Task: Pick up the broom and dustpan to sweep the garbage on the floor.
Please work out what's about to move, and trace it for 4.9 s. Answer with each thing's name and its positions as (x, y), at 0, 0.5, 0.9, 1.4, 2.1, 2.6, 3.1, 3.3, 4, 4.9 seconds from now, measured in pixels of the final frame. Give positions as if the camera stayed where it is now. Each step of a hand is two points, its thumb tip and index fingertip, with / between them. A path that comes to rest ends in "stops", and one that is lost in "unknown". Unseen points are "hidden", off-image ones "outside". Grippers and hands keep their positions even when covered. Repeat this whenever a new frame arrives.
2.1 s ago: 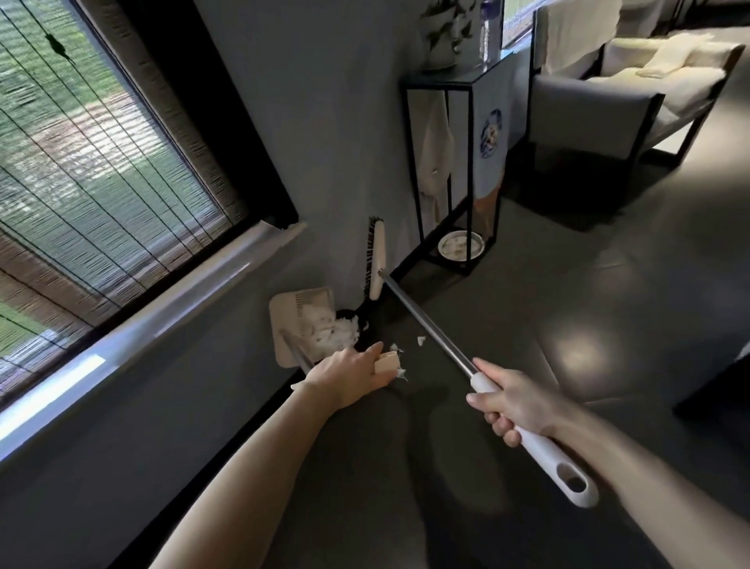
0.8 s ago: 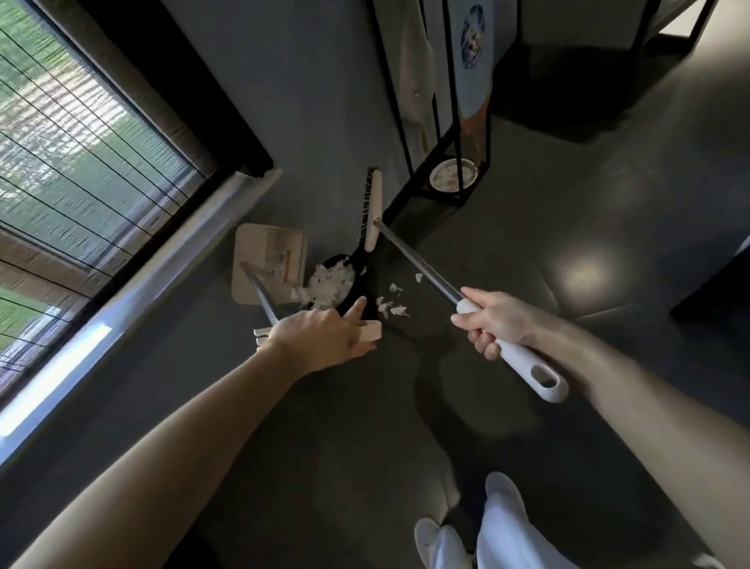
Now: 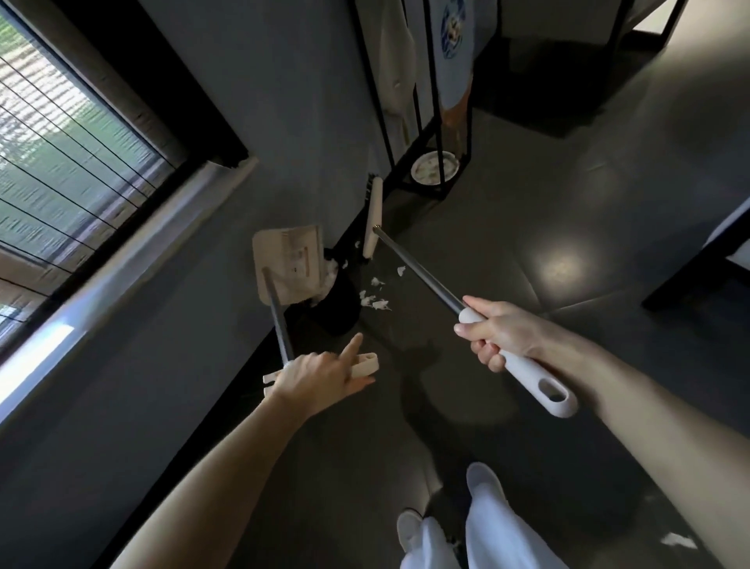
broom with metal pole and white grip: (431, 282) (406, 319) (512, 508) outside hidden hidden hidden hidden hidden hidden
beige long-handled dustpan: (287, 267) (198, 350) (326, 560) outside hidden hidden hidden hidden hidden hidden
heap of white tissue scraps: (327, 279) (268, 348) (268, 348) hidden hidden hidden hidden hidden hidden hidden
left hand: (370, 372)/(358, 320) (147, 238)/(142, 203) (335, 421)/(326, 339) outside unknown
right hand: (452, 328)/(462, 295) (421, 382)/(442, 332) outside/(553, 543) outside unknown

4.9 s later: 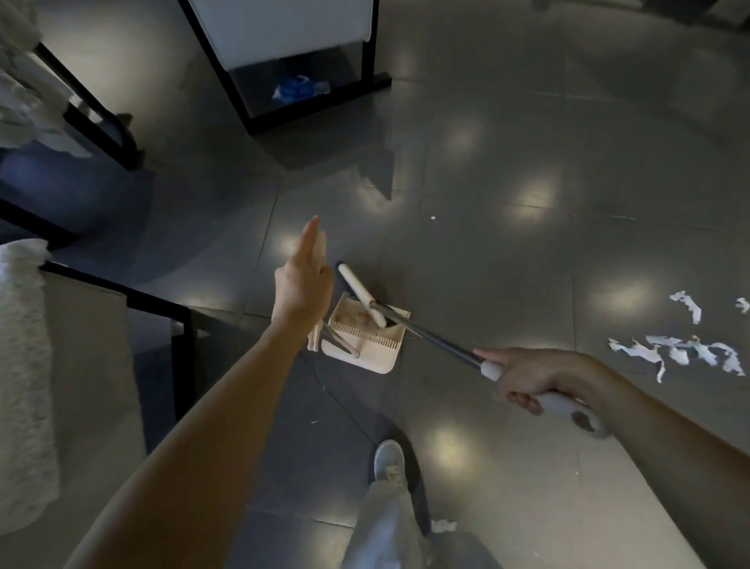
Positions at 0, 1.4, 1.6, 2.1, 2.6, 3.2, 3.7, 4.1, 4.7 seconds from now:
broom with metal pole and white grip: (445, 345) (487, 131) (436, 92) (334, 7) outside outside outside outside outside
beige long-handled dustpan: (364, 338) (442, 142) (386, 114) (257, 42) outside outside (187, 21) (189, 11) (185, 19)
blue plastic wrapper: (300, 89) (300, 89) (300, 89) (300, 89) (300, 89) (300, 89) outside outside outside
left hand: (316, 267)/(312, 215) (379, 109)/(368, 55) (317, 91)/(295, 32) (212, 11)/outside outside outside outside outside outside
right hand: (504, 396)/(472, 350) (534, 146)/(506, 136) (473, 105)/(455, 94) (352, 18)/(351, 17) outside outside outside outside outside

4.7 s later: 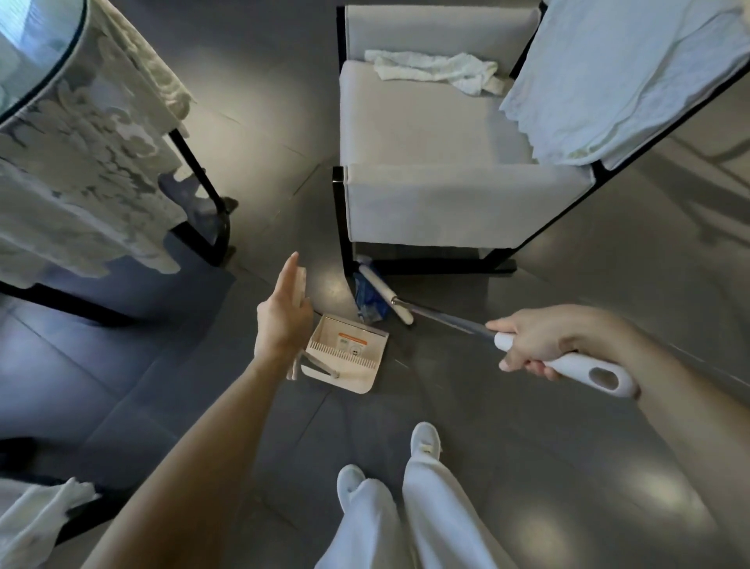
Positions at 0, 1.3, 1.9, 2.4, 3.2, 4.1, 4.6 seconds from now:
broom with metal pole and white grip: (463, 324) (401, 353) (492, 402) (647, 466) outside outside outside
beige long-handled dustpan: (343, 354) (322, 381) (390, 404) (555, 522) outside outside outside
blue plastic wrapper: (369, 299) (331, 340) (351, 335) (391, 373) (516, 379) (520, 370) (555, 376)
left hand: (301, 299)/(290, 252) (272, 342)/(256, 295) (341, 373)/(333, 326) (491, 512)/(474, 460) (746, 419)/(740, 375) outside outside
right hand: (505, 363)/(482, 322) (444, 400)/(421, 353) (562, 460)/(552, 458) (729, 509)/(739, 509) outside outside outside

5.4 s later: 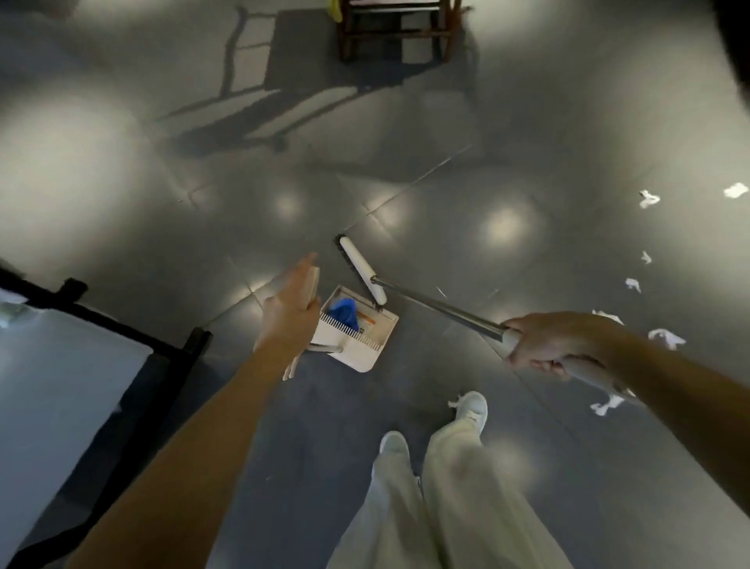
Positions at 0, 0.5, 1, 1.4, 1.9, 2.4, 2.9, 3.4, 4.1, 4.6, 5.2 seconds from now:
broom with metal pole and white grip: (459, 314) (668, 397) outside outside outside outside outside outside outside outside outside
beige long-handled dustpan: (354, 331) (564, 365) (741, 419) outside outside outside outside outside outside outside outside
blue plastic wrapper: (343, 312) (567, 343) outside outside outside outside outside outside outside outside outside
cluster of white tissue strips: (656, 346) (656, 346) (656, 346) (711, 383) (738, 344) outside hidden hidden hidden hidden hidden
curled white tissue strip: (607, 317) (607, 317) (607, 317) (607, 317) outside hidden hidden hidden hidden hidden hidden
crumpled white tissue scrap: (648, 198) (648, 198) (648, 198) (648, 198) (648, 198) (648, 198) (648, 198) (648, 198) (648, 198) (648, 198) outside
left hand: (311, 295)/(312, 251) (533, 311)/(564, 271) (710, 351)/outside outside outside outside outside outside outside outside outside
right hand: (511, 364)/(502, 351) (692, 461)/(684, 436) outside outside outside outside outside outside outside outside outside

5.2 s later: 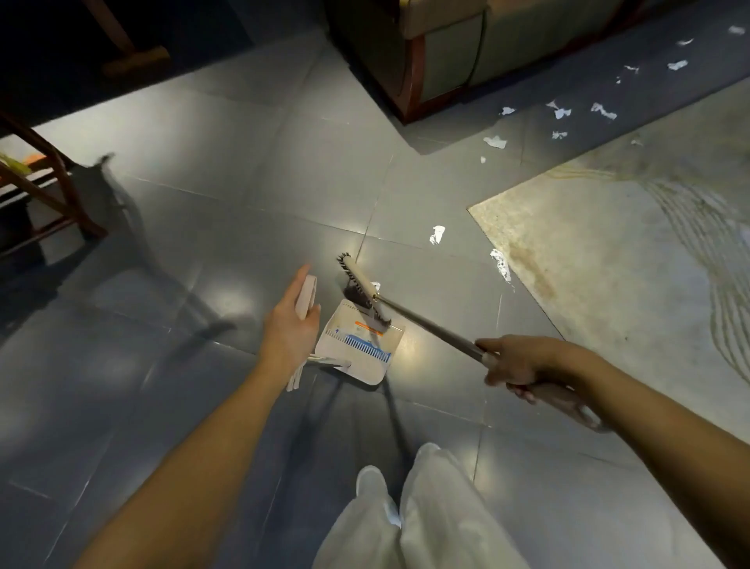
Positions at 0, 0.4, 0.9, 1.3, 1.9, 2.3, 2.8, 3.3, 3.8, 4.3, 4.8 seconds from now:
broom with metal pole and white grip: (448, 336) (425, 268) (477, 192) (460, 186) (509, 188) (551, 209) (504, 183) (502, 204) (481, 379) outside outside
beige long-handled dustpan: (359, 344) (374, 263) (402, 177) (406, 144) (463, 116) (504, 138) (502, 109) (516, 145) (544, 281) outside outside
blue plastic wrapper: (366, 346) (381, 265) (406, 180) (411, 147) (462, 116) (505, 139) (504, 113) (516, 145) (542, 280) outside outside
left hand: (314, 303)/(307, 262) (324, 213)/(322, 178) (366, 144)/(374, 107) (402, 93)/(415, 66) (469, 86)/(500, 55) (530, 89)/(561, 70) (536, 82)/(570, 65) (556, 129)/(599, 122) (590, 272)/(644, 282) outside outside
right hand: (491, 378)/(476, 357) (461, 298)/(448, 286) (508, 221)/(490, 206) (476, 219)/(472, 211) (516, 217)/(515, 204) (535, 233)/(534, 237) (480, 199)/(495, 201) (465, 212)/(487, 218) (423, 364)/(459, 396) outside outside

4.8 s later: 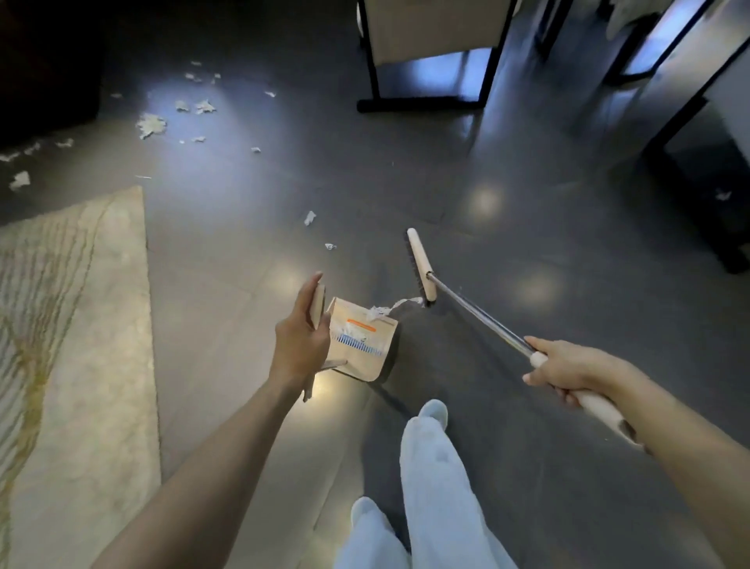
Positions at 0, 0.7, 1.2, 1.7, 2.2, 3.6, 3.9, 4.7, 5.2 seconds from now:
broom with metal pole and white grip: (495, 326) (479, 274) (406, 187) (346, 118) (344, 123) (415, 47) (429, 30) (419, 43) outside
beige long-handled dustpan: (357, 341) (421, 245) (326, 199) (302, 142) (302, 114) (377, 24) (379, 19) (377, 29) outside
blue plastic wrapper: (356, 341) (425, 243) (330, 198) (305, 140) (309, 113) (378, 24) (382, 19) (337, 5) outside
left hand: (325, 311)/(318, 272) (396, 196)/(399, 161) (293, 171)/(283, 140) (255, 124)/(236, 99) (252, 93)/(235, 74) (361, 0)/outside (357, 5)/outside (352, 9)/outside outside
right hand: (528, 379)/(522, 336) (501, 305)/(498, 280) (431, 208)/(426, 191) (371, 126)/(362, 122) (379, 114)/(359, 125) (436, 47)/(427, 51) (457, 31)/(443, 34) (443, 41)/(433, 47) outside

